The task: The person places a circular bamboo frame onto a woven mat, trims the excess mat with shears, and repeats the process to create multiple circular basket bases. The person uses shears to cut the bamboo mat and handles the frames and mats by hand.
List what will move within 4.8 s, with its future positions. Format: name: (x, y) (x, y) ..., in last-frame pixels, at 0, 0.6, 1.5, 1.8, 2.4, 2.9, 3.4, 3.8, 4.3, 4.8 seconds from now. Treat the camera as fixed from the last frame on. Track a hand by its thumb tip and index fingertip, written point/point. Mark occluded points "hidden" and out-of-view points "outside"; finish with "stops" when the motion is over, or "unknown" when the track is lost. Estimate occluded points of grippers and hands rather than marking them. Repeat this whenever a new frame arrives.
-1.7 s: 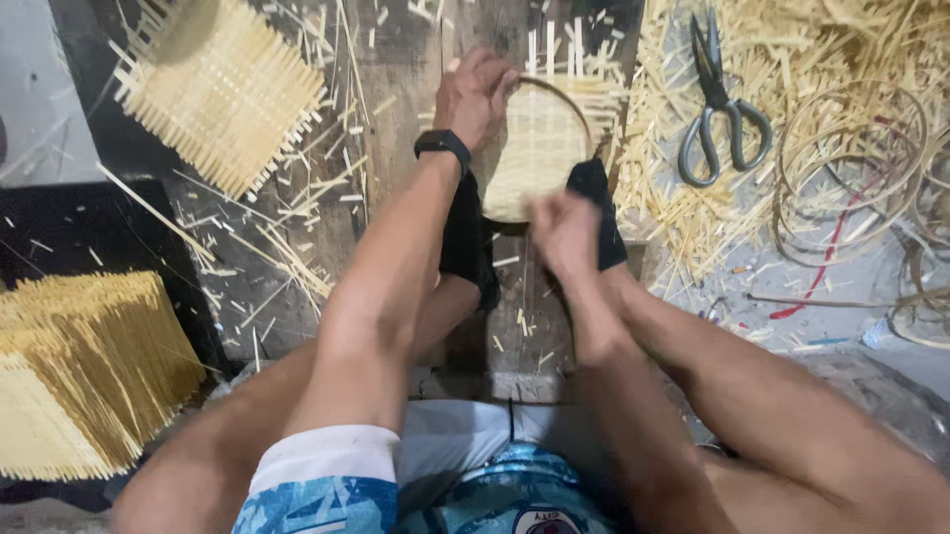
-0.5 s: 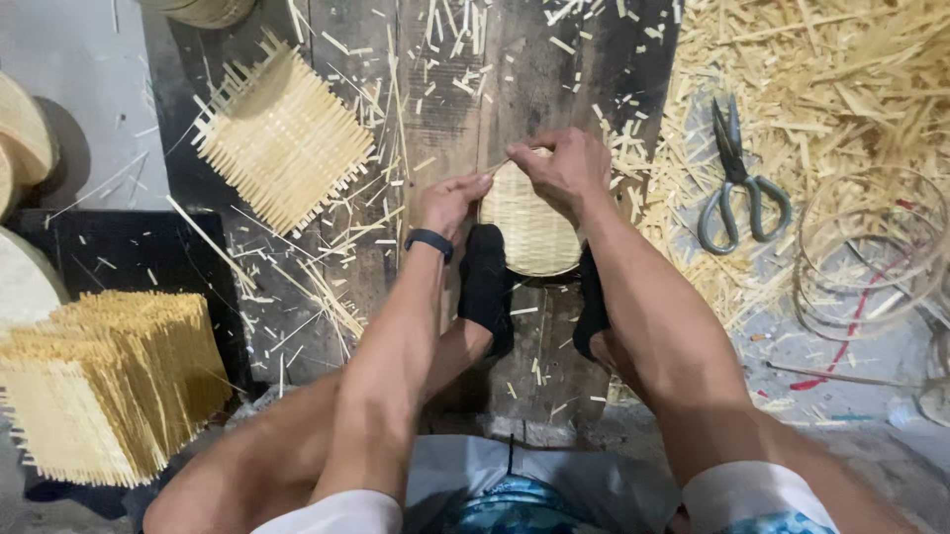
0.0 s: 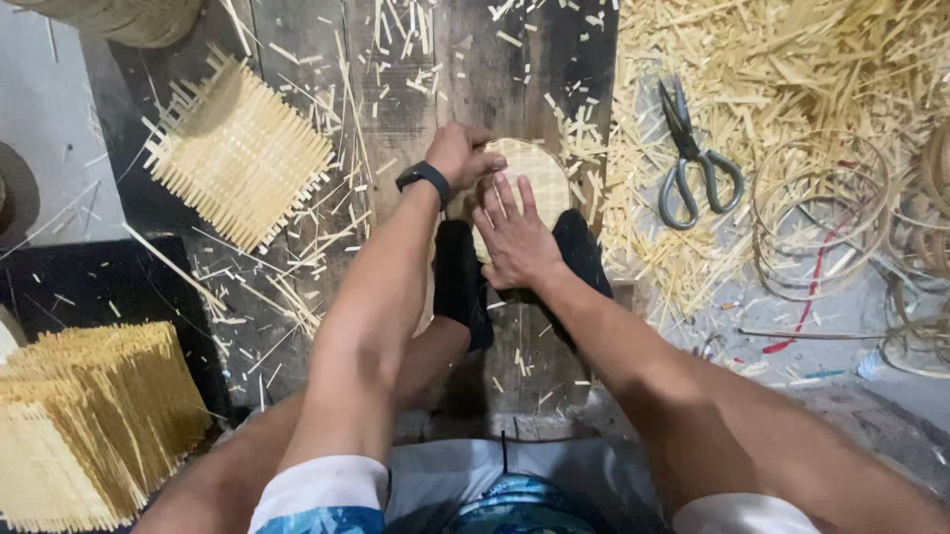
large metal shears: (690, 156) (690, 156) (690, 156) (690, 156) (674, 172) (596, 185) (596, 177) (597, 179) (593, 176) (601, 177)
round dark wooden mold: (522, 254) (530, 235) (525, 216) stops
woven bamboo mat: (522, 200) (541, 265) (535, 219) (531, 212) (533, 208) (530, 205) (537, 207) (533, 204) (528, 208) (525, 208)
thin bamboo hoop: (522, 200) (536, 262) hidden hidden hidden hidden hidden hidden hidden hidden
left hand: (498, 163)/(488, 140) (520, 269)/(552, 261) (420, 216)/(414, 192) (503, 228)/(468, 194) (564, 235)/(520, 178) (563, 230)/(514, 173) (553, 246)/(538, 172) (554, 245)/(533, 172) (540, 257)/(547, 179) (539, 253)/(542, 175)
right hand: (485, 270)/(480, 208) (706, 275)/(724, 239) (505, 249)/(489, 202) (553, 196)/(558, 160) (666, 223)/(680, 210) (605, 209)/(637, 195) (616, 194)/(638, 184) (614, 199)/(644, 192) (618, 191)/(639, 182) (626, 191)/(647, 181)

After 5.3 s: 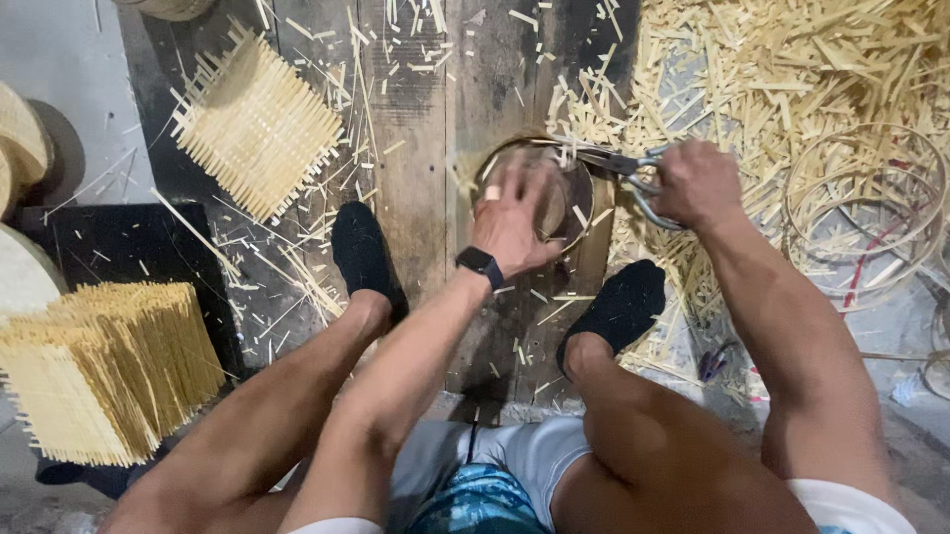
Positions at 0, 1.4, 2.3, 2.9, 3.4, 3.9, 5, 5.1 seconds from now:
large metal shears: (623, 165) (634, 174) (616, 175) (725, 145) stops
round dark wooden mold: (534, 197) (538, 202) (537, 214) (553, 215) (555, 225) (555, 225) (548, 220) (547, 222)
woven bamboo mat: (534, 197) (541, 204) (537, 214) (554, 215) (552, 222) (555, 223) (543, 221) (539, 223)
left hand: (546, 249)/(548, 164) (546, 249)/(558, 167) (525, 259)/(577, 205) (531, 168)/(514, 148) (541, 165)/(537, 160) (502, 218)/(498, 215) (499, 243)/(501, 247) (498, 236)/(499, 231)
right hand: (645, 187)/(671, 178) (648, 192)/(685, 179) (639, 189)/(668, 182) (641, 203)/(649, 199) (609, 203)/(613, 204) (610, 230)/(616, 229) (569, 256)/(621, 198) (544, 266)/(595, 184)

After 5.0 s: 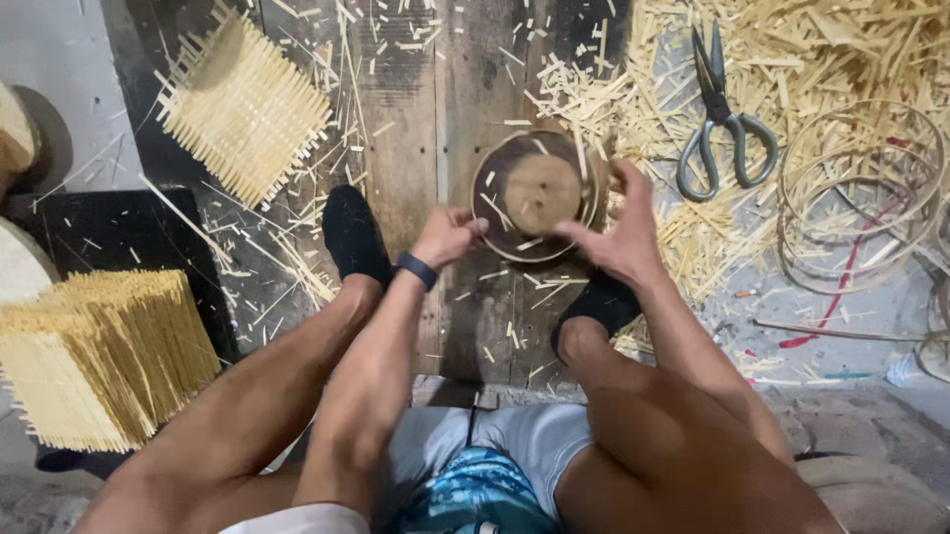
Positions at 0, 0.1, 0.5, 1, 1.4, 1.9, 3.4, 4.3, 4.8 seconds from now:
round dark wooden mold: (539, 194) (537, 196) (545, 181) (614, 201) (571, 206) (516, 184) (538, 260) stops
woven bamboo mat: (534, 196) (530, 198) (529, 172) (471, 176) hidden hidden hidden hidden hidden
woven bamboo mat: (245, 110) (245, 110) (245, 110) (245, 110) (245, 110) (238, 103) (527, 187) (521, 178) (510, 181)
left hand: (490, 220)/(492, 225) (488, 212)/(489, 207) (485, 185)/(486, 171) (421, 182)/(423, 182) (523, 177)/(521, 184) (328, 147)/(296, 113) (522, 197)/(567, 125) (531, 190)/(555, 129) (452, 207)/(446, 198)
right hand: (559, 231)/(613, 170) (534, 241)/(586, 156) (531, 199)/(567, 174) (639, 202)/(629, 180) (609, 191)/(573, 181) (566, 204)/(558, 211) (575, 206)/(606, 178) (576, 204)/(599, 183) (571, 180)/(583, 177)

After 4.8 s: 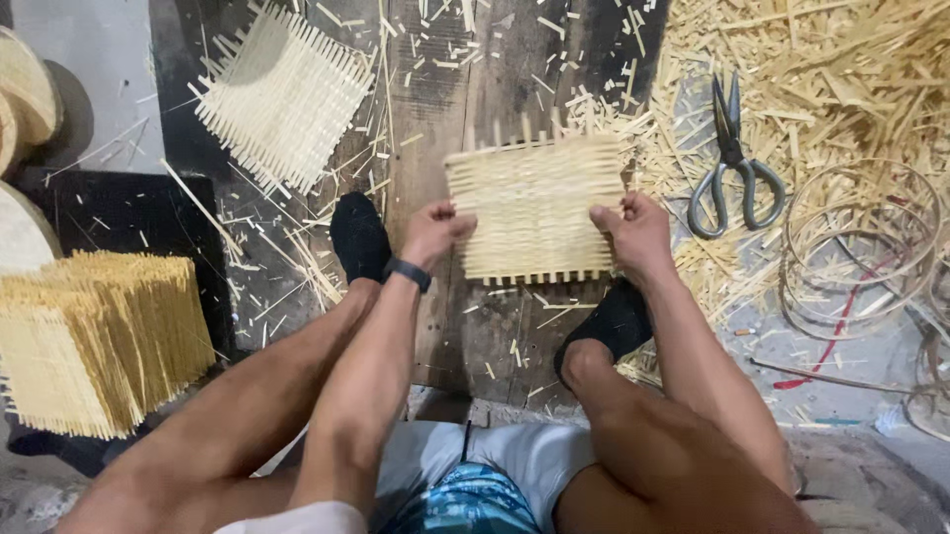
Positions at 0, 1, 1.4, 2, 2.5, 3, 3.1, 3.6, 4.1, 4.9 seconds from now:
thin bamboo hoop: hidden hidden hidden (871, 262) (634, 227) (545, 269) (541, 269) (528, 243) (535, 217) (540, 205)
left hand: (469, 224)/(462, 215) (520, 261)/(515, 264) (520, 267)/(517, 266) (542, 294)/(542, 303) (517, 166)/(553, 185) (448, 187)/(465, 221) (445, 182)/(459, 216) (426, 160)/(435, 204) (467, 195)/(463, 186) (480, 202)/(471, 195)
right hand: (592, 211)/(603, 209) (589, 211)/(599, 205) (587, 213)/(603, 214) (797, 229)/(814, 224) (677, 340)/(667, 327) (631, 205)/(617, 236) (626, 212)/(611, 242) (643, 202)/(639, 263) (602, 203)/(608, 195) (603, 204)/(613, 199)

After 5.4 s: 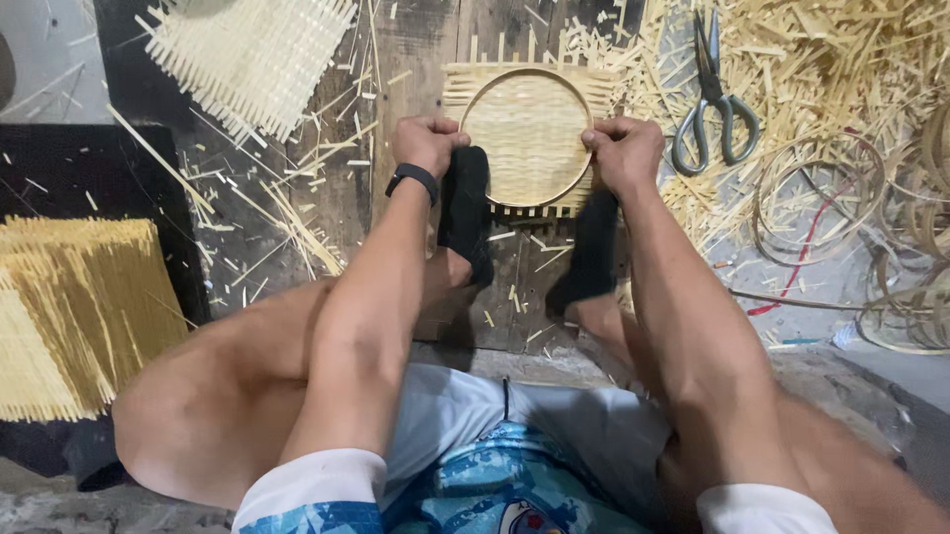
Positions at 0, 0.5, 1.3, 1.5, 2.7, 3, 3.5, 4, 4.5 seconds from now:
round dark wooden mold: (527, 217) (527, 217) (527, 217) (527, 217) (527, 217) (526, 203) (526, 157) (536, 149) (539, 151)
woven bamboo mat: (527, 136) (522, 140) (534, 128) (534, 135) (530, 145) (541, 158) (548, 176) (554, 145) (555, 140)
thin bamboo hoop: (525, 136) (523, 145) (533, 137) (533, 144) (527, 149) (536, 153) hidden hidden hidden
left hand: (462, 142)/(453, 134) (469, 105)/(462, 102) (522, 71)/(522, 67) (520, 76)/(517, 78) (487, 103)/(469, 94) (531, 124)/(534, 89) (515, 230)/(527, 219) (434, 153)/(434, 139) (563, 172)/(513, 121)
right hand: (588, 138)/(593, 132) (534, 178)/(556, 127) (545, 74)/(539, 68) (549, 72)/(543, 79) (588, 70)/(579, 97) (793, 114)/(804, 119) (622, 220)/(638, 192) (514, 197)/(514, 131) (666, 133)/(694, 113)

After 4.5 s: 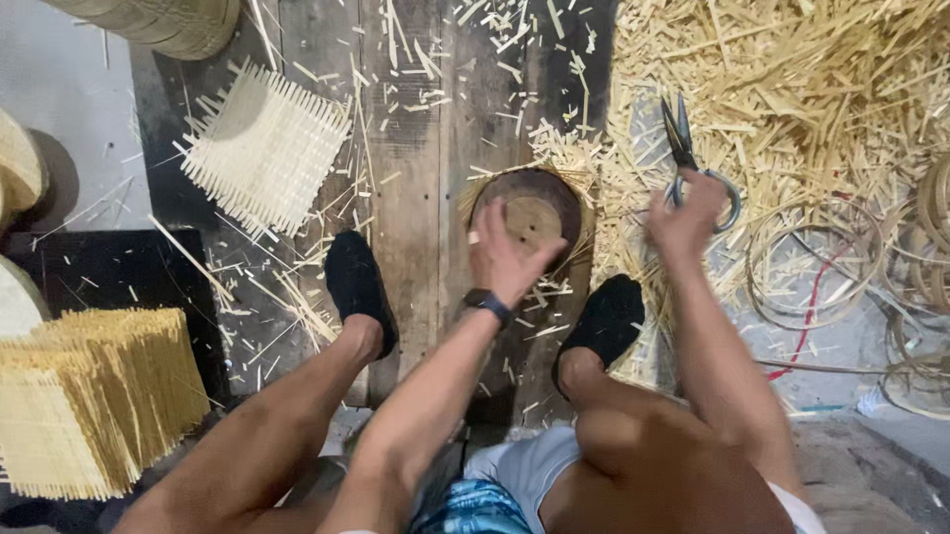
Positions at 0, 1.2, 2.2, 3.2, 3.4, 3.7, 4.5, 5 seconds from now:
large metal shears: (687, 166) (625, 210) (620, 223) (618, 211) (598, 204) (607, 206) (611, 211) (602, 205)
woven bamboo mat: (528, 221) (540, 214) (548, 217) (535, 222) (539, 224) (531, 228) (527, 228) (521, 226)
left hand: (546, 245)/(497, 201) (555, 254)/(535, 182) (570, 246)/(526, 180) (548, 266)/(539, 187) (557, 262)/(537, 184) (546, 272)/(555, 195) (535, 280)/(552, 206) (554, 265)/(528, 192)
right hand: (649, 202)/(675, 183) (633, 222)/(663, 215) (632, 239)/(662, 233) (625, 228)/(660, 225) (616, 226)/(650, 206) (634, 220)/(656, 210) (631, 219)/(654, 217) (617, 223)/(649, 211)

